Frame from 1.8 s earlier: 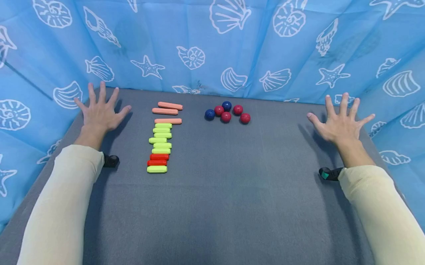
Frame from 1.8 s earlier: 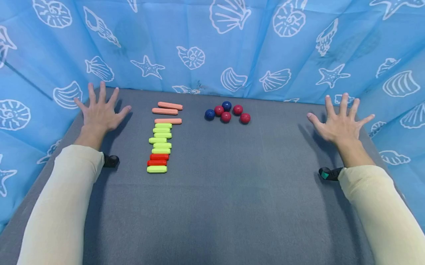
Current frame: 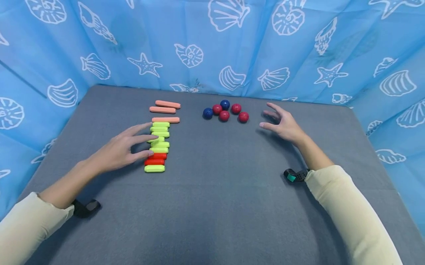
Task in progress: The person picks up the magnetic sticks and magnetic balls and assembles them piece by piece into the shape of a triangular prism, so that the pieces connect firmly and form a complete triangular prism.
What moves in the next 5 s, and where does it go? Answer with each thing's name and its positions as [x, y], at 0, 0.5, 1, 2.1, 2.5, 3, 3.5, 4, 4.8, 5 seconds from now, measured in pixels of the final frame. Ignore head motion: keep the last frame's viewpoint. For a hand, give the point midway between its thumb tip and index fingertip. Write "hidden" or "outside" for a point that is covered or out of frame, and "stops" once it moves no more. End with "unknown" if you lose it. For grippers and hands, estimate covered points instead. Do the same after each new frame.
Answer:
neon yellow magnetic stick: [155, 169] [155, 169] [156, 170] [219, 147] [224, 149] [226, 148] stops
red magnetic ball: [243, 117] [243, 117] [244, 118] [240, 149] stops
blue magnetic ball: [208, 113] [208, 113] [208, 113] [208, 113] [208, 113] [208, 113] [208, 113] [207, 115] [212, 143] [212, 143]
left hand: [158, 148] [159, 171] [160, 171] [222, 149] [227, 150] [223, 129] [213, 111] [213, 115] [217, 145] [217, 144]
right hand: [268, 114] [253, 113] [251, 114] [247, 144] stops

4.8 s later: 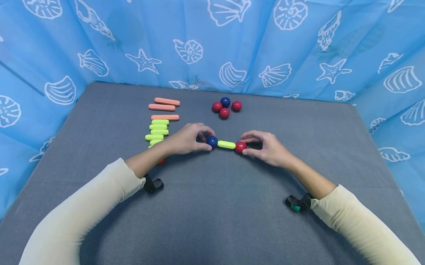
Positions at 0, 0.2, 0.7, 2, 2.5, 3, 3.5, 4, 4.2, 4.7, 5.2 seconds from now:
neon yellow magnetic stick: [226, 145] [227, 144] [228, 142] [234, 138] stops
blue magnetic ball: [212, 141] [212, 141] [214, 137] [228, 127] stops
red magnetic stick: [161, 162] [161, 162] [161, 162] [155, 160] [184, 155] [222, 152] [227, 151] stops
red magnetic stick: [158, 154] [158, 154] [158, 154] [158, 154] [158, 154] [158, 154] [158, 154] [158, 154] [158, 154] [156, 154] [172, 151]
left hand: [217, 143] [217, 142] [219, 136] [154, 164] [185, 159] [223, 154] [228, 152] [198, 153] [179, 155] [157, 157] [174, 154]

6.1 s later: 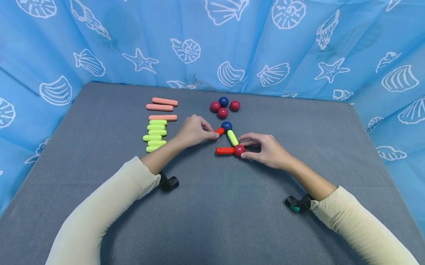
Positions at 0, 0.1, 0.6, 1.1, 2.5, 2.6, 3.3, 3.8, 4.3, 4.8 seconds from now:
red magnetic ball: [215, 107] [215, 107] [215, 107] [215, 106] [210, 149] stops
left hand: [219, 135] [220, 135] [220, 128] [219, 105] [214, 148] [215, 149] [217, 134] [220, 137] [220, 141] [217, 147]

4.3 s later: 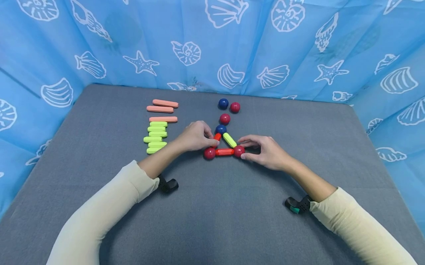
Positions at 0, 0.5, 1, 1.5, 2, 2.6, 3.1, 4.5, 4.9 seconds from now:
blue magnetic ball: [221, 130] [222, 130] [233, 130] stops
neon yellow magnetic stick: [154, 150] [154, 150] [154, 150] [154, 150] [157, 150] [181, 145] [225, 121] [232, 120] [232, 120]
left hand: [220, 142] [217, 148] [218, 145] [201, 140] [163, 156] [188, 146] [229, 121] [201, 130] [168, 144]

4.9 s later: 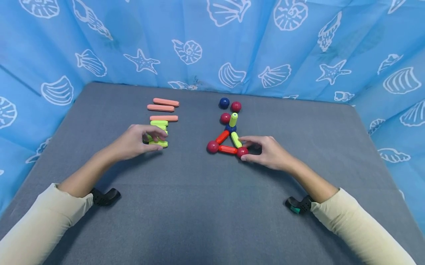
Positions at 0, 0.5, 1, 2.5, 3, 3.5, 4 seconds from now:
neon yellow magnetic stick: [159, 144] [158, 144] [192, 140] [215, 140] stops
red magnetic ball: [225, 118] [225, 118] [225, 118] [225, 118] [225, 117] [230, 104] [235, 110]
left hand: [169, 143] [170, 145] [198, 135] [221, 113] [231, 113] [234, 99] [238, 104]

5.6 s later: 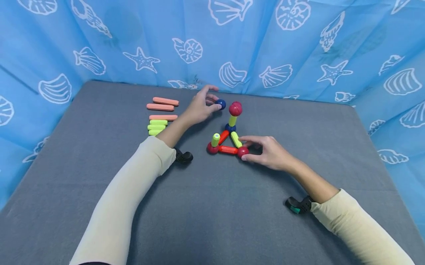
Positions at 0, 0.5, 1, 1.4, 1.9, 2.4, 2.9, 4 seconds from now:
blue magnetic ball: [220, 105] [217, 116] [216, 132] stops
long peach magnetic stick: [163, 117] [163, 117] [163, 117] [163, 117] [163, 117] [163, 117] [171, 118] [226, 121]
left hand: [224, 97] [218, 107] [219, 125] [216, 126] [209, 124] [171, 111] [183, 114] [230, 115]

